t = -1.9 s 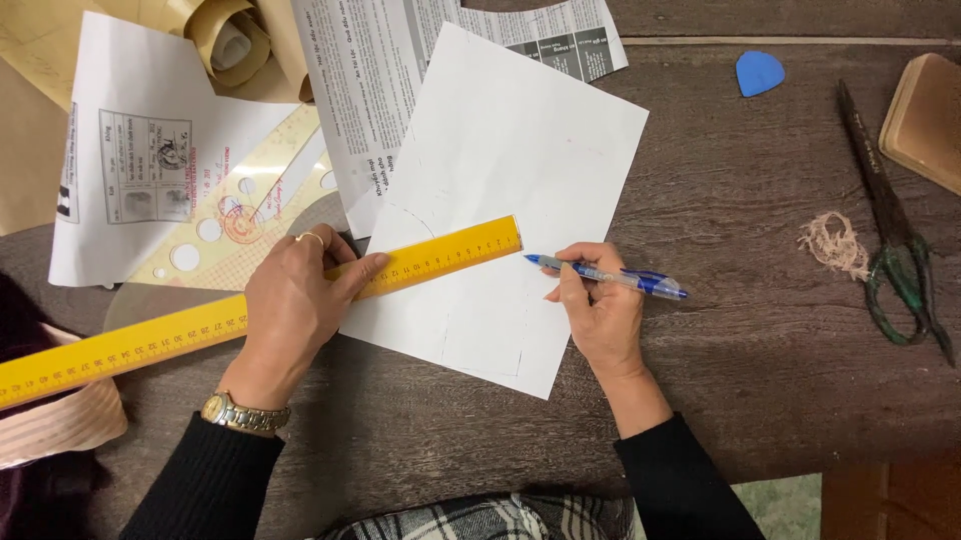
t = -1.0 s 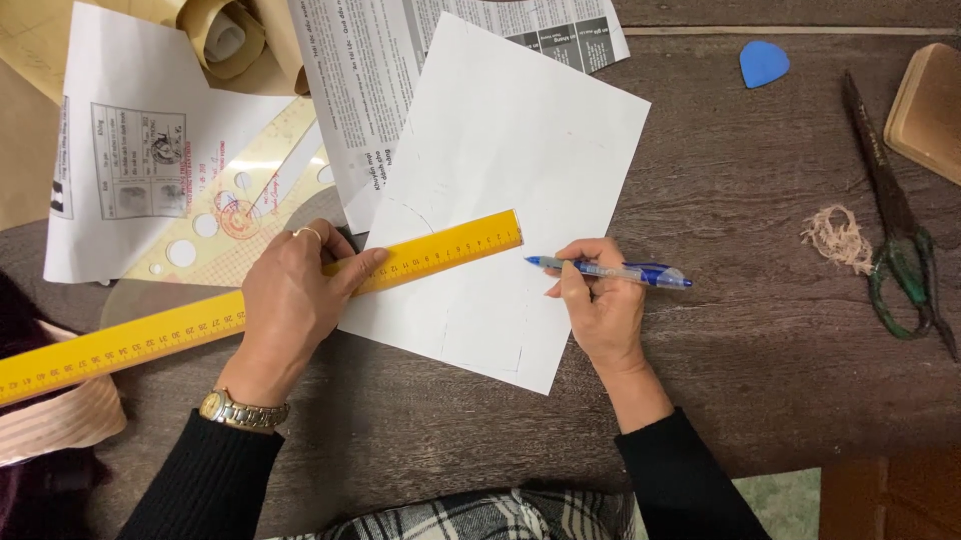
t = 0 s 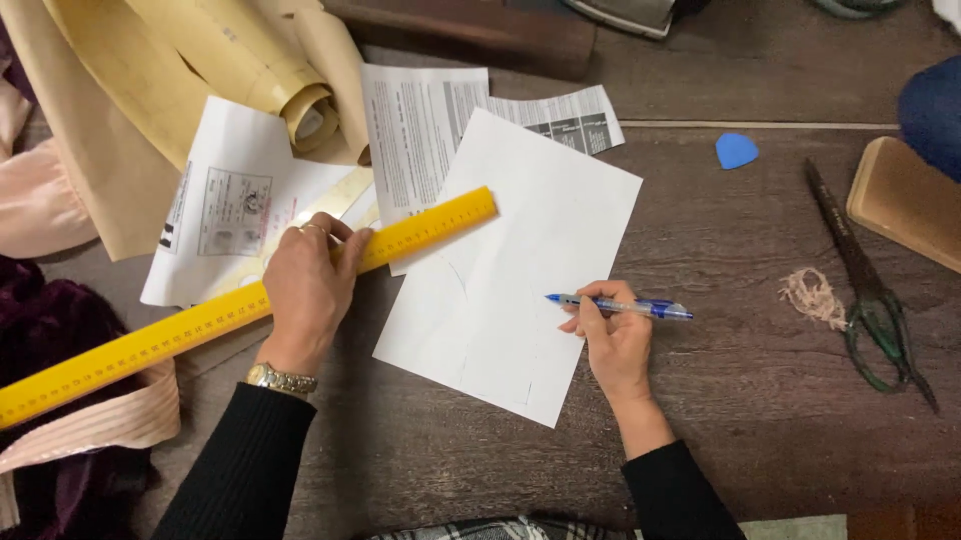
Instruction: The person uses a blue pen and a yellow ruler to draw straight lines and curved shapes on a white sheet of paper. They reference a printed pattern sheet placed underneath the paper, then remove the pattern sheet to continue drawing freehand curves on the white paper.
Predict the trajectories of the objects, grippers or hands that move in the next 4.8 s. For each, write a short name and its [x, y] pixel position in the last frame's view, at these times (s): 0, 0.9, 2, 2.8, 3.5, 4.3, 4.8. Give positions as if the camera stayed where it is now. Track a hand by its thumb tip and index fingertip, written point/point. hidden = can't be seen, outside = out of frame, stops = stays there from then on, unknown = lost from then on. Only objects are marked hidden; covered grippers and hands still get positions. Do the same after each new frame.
yellow ruler: [233, 310] [267, 221] stops
blue pen: [619, 306] [699, 347] [936, 442] [726, 346] [760, 281] [759, 314] [757, 314]
white sheet of paper: [509, 267] [574, 283] [702, 315] [548, 337] [586, 306] stops
left hand: [369, 232]/[346, 242] [514, 308]/[498, 312] [459, 263]/[444, 232] [547, 303]/[561, 270] [562, 301]/[584, 271] [568, 300]/[587, 268] [577, 297]/[594, 264]
right hand: [583, 300]/[577, 299] [680, 323]/[681, 299] [873, 390]/[914, 365] [708, 324]/[691, 302] [732, 263]/[738, 253] [738, 301]/[735, 292] [736, 302]/[733, 293]

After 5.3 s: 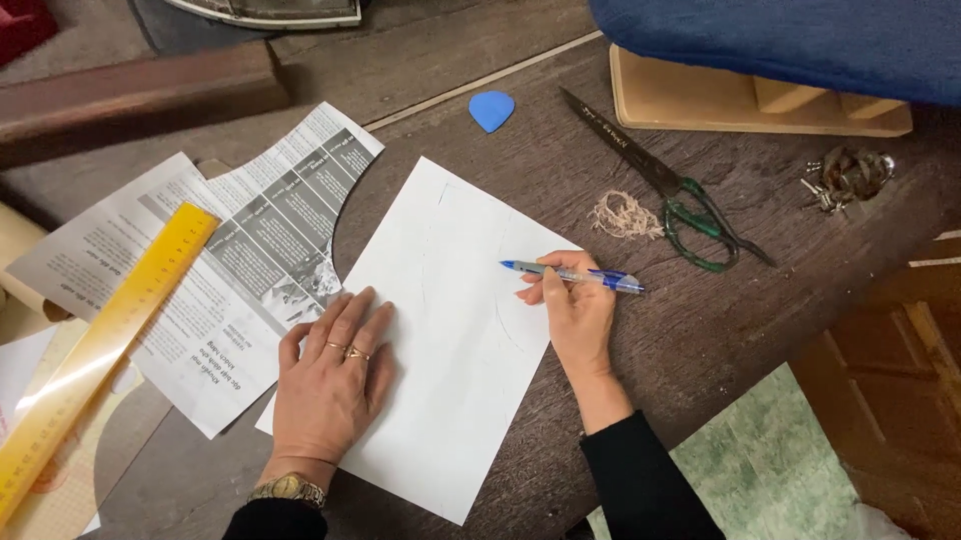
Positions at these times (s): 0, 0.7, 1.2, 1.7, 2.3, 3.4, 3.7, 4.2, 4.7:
right hand: [547, 270]/[542, 265] [547, 272]/[541, 265] [547, 274]/[540, 269] [545, 274]/[538, 271] [545, 278]/[537, 276] stops

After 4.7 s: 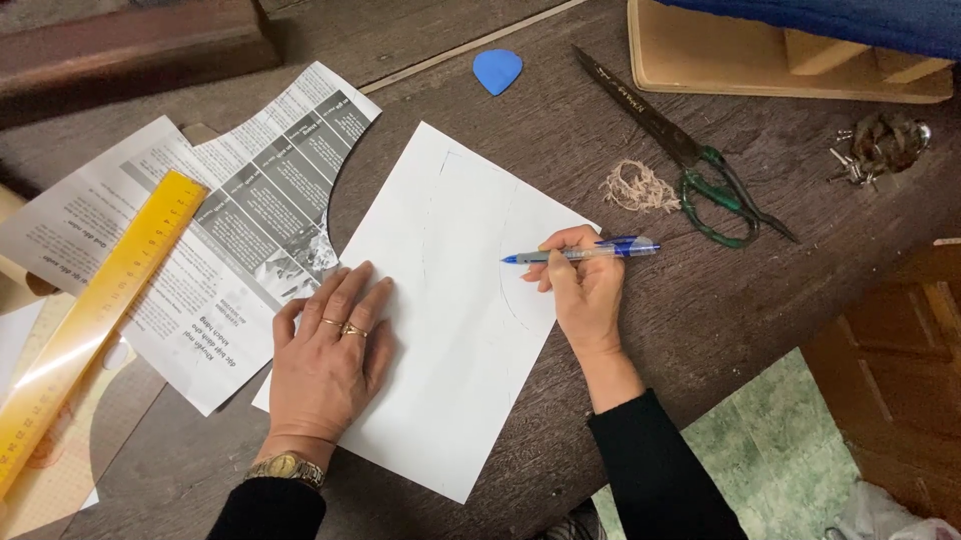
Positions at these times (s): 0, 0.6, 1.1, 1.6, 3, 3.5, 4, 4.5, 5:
blue pen: [581, 253] [582, 251] [583, 247] [582, 245] [580, 259] [494, 278] stops
right hand: [551, 257]/[541, 257] [551, 249]/[543, 249] [552, 246]/[546, 242] [553, 245]/[547, 241] [548, 255]/[549, 243] [472, 282]/[464, 267] [468, 287]/[458, 283] [470, 285]/[459, 283] [469, 281]/[460, 275]

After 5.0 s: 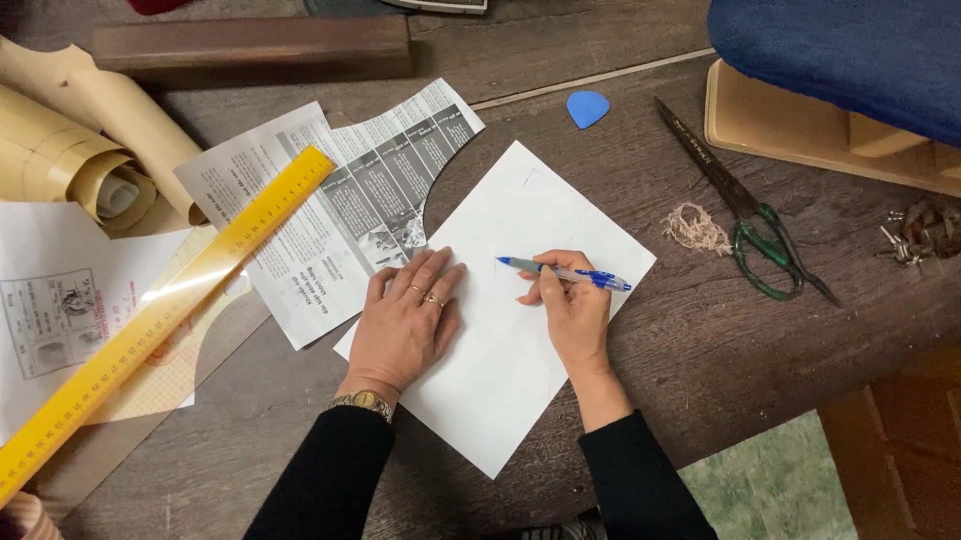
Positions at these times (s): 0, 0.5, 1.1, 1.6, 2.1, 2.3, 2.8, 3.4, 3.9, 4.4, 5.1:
blue pen: [565, 273] [566, 273] [572, 281] [573, 293] [564, 290] [563, 287] [562, 278] [568, 255] [585, 220] [584, 206] [585, 203]
right hand: [544, 273]/[536, 267] [546, 273]/[536, 271] [550, 282]/[543, 274] [557, 287]/[548, 282] [548, 289]/[541, 275] [547, 287]/[540, 273] [545, 278]/[539, 265] [552, 256]/[543, 246] [571, 218]/[562, 205] [571, 205]/[560, 195] [572, 201]/[561, 192]

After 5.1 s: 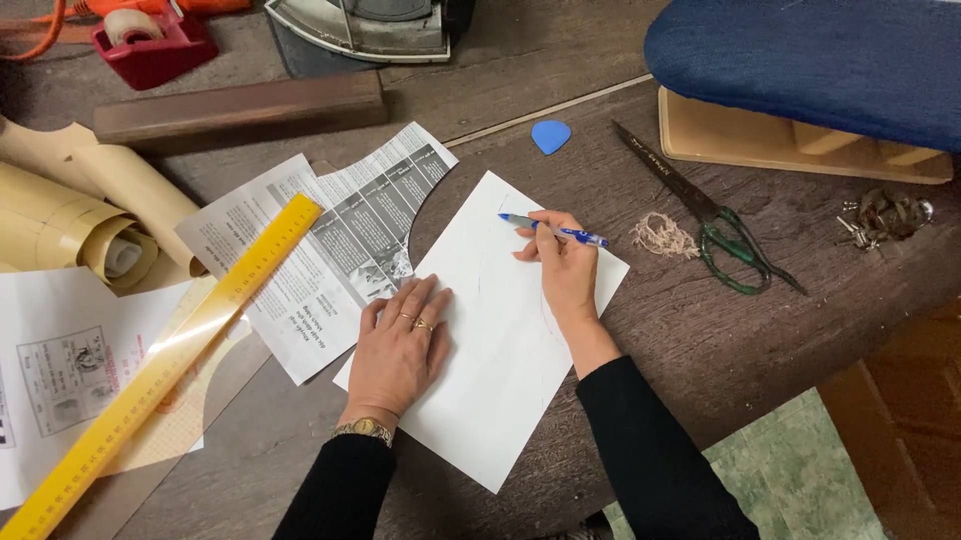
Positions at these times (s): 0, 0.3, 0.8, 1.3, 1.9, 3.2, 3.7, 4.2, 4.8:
blue pen: [553, 229] [551, 231] [549, 236] [551, 229] [551, 230] [542, 259] stops
right hand: [541, 228]/[530, 221] [540, 230]/[529, 224] [537, 236]/[526, 231] [539, 230]/[529, 223] [540, 231]/[530, 225] [527, 260]/[515, 259] stops

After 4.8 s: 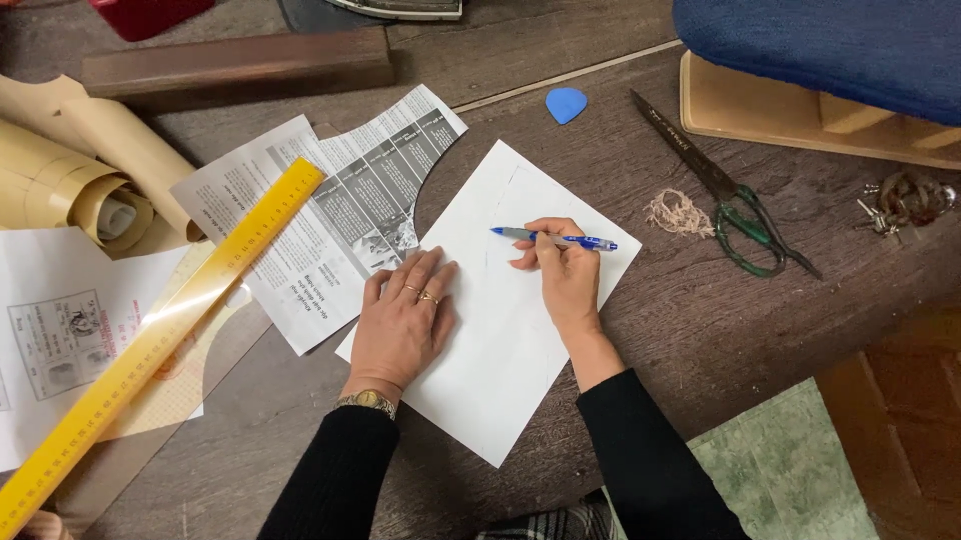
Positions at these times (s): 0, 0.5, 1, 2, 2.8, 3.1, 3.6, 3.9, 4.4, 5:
blue pen: [554, 239] [550, 271] [550, 250] [549, 268] [542, 312] [546, 302] [546, 318] [547, 341] [545, 287] [547, 313]
right hand: [541, 238]/[527, 235] [534, 269]/[520, 272] [537, 249]/[525, 247] [530, 269]/[517, 271] [525, 314]/[513, 318] [528, 302]/[515, 304] [531, 317]/[518, 318] [528, 343]/[516, 346] [529, 284]/[517, 281] [529, 313]/[517, 310]

